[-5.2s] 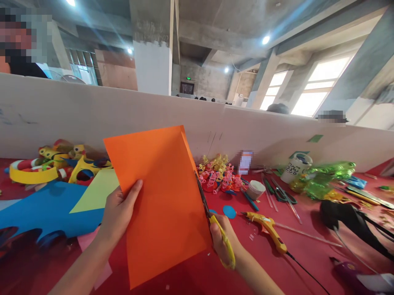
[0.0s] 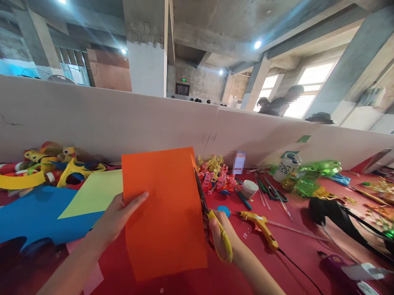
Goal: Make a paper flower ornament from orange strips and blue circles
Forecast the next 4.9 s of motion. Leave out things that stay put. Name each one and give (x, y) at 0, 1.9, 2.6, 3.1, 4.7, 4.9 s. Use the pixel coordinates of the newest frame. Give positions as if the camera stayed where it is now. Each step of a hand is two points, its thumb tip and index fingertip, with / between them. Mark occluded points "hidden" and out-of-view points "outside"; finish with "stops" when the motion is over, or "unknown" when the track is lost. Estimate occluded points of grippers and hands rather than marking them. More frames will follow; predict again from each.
orange paper sheet: (164, 213) (168, 220) (172, 219) (174, 219) (72, 225) (93, 225)
yellow-handled scissors: (211, 216) (213, 215) (218, 213) (218, 213) (238, 226) (250, 220)
left hand: (147, 194)/(151, 187) (154, 197)/(157, 196) (161, 205)/(165, 200) (161, 205)/(165, 200) (151, 188)/(155, 185) (171, 202)/(180, 199)
right hand: (210, 218)/(208, 231) (212, 212)/(208, 231) (220, 209)/(209, 231) (216, 207)/(214, 228) (233, 224)/(240, 230) (251, 219)/(257, 227)

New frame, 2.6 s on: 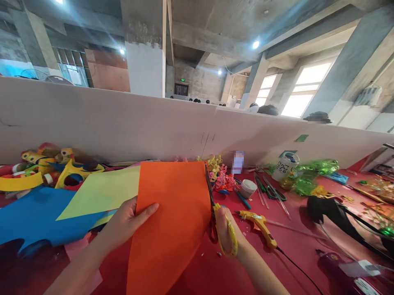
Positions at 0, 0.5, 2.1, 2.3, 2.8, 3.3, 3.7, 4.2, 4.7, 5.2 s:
orange paper sheet: (170, 220) (172, 219) (70, 227) (94, 226) stops
yellow-handled scissors: (217, 213) (216, 212) (237, 226) (249, 219) (245, 224) (238, 228) (238, 232) stops
thin orange paper strip: hidden hidden (180, 230) (182, 237) (181, 235) (204, 260) (181, 238) (179, 236) stops
left hand: (160, 205)/(164, 200) (160, 206)/(164, 200) (150, 188)/(154, 186) (170, 202)/(180, 199) (175, 203)/(176, 208) (175, 223)/(177, 227) (175, 241)/(178, 243) (176, 239)/(178, 243) (173, 243)/(175, 246) (176, 241)/(178, 235)
right hand: (219, 208)/(208, 231) (215, 207)/(213, 227) (232, 224)/(239, 230) (250, 218)/(256, 226) (244, 226)/(246, 230) (228, 220)/(229, 219) (189, 237)/(187, 241) (184, 236)/(183, 236) (186, 233)/(184, 235) (179, 237)/(182, 239)

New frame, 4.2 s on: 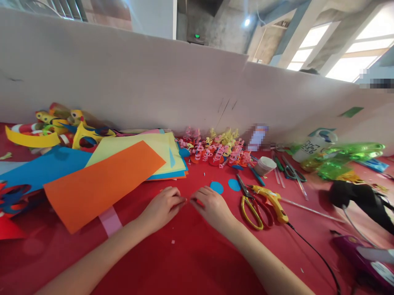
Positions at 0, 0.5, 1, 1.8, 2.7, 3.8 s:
thin orange paper strip: (188, 201) (188, 201) (187, 200) (186, 238) (157, 245) (142, 239)
left hand: (185, 203)/(186, 206) (181, 206)/(183, 208) (185, 204)/(187, 200) (191, 201)/(189, 195) (186, 199)/(186, 199) (187, 205)/(188, 206)

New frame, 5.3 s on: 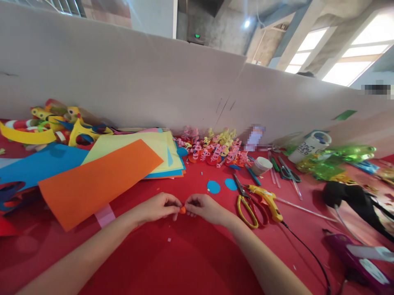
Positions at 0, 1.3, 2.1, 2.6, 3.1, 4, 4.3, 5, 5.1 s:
thin orange paper strip: (183, 211) (143, 234) (181, 203) (136, 234) (138, 235) (139, 231) (139, 231) (182, 203) (182, 203)
left hand: (184, 210)/(182, 215) (186, 202)/(181, 208) (179, 205)/(182, 205) (180, 205)/(180, 205) (184, 203)/(184, 206) (182, 203)/(182, 205) (182, 204)/(182, 206) stops
right hand: (182, 207)/(185, 210) (183, 199)/(185, 204) stops

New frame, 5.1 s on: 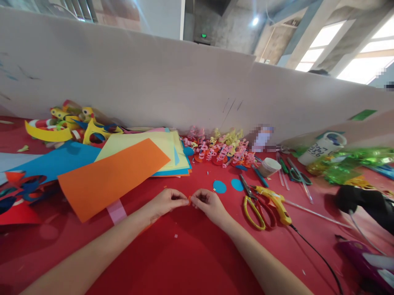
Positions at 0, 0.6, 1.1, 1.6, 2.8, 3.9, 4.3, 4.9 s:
thin orange paper strip: (189, 201) (145, 228) (147, 230) (148, 234) (148, 231) (150, 229) (151, 229) (171, 237)
left hand: (191, 202)/(190, 206) (189, 199)/(187, 203) (189, 196)/(187, 201) (191, 198)/(191, 204) (189, 200)/(188, 202) (189, 198)/(188, 201) (190, 202)/(189, 203) (190, 196)/(189, 196)

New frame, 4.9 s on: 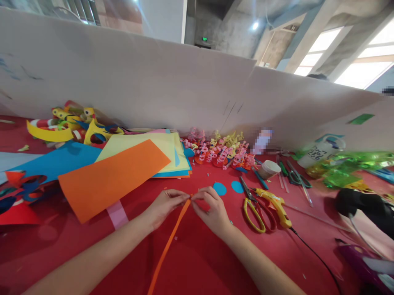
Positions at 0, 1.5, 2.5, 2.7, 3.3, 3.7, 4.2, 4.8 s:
thin orange paper strip: (171, 239) (185, 239) (194, 185) stops

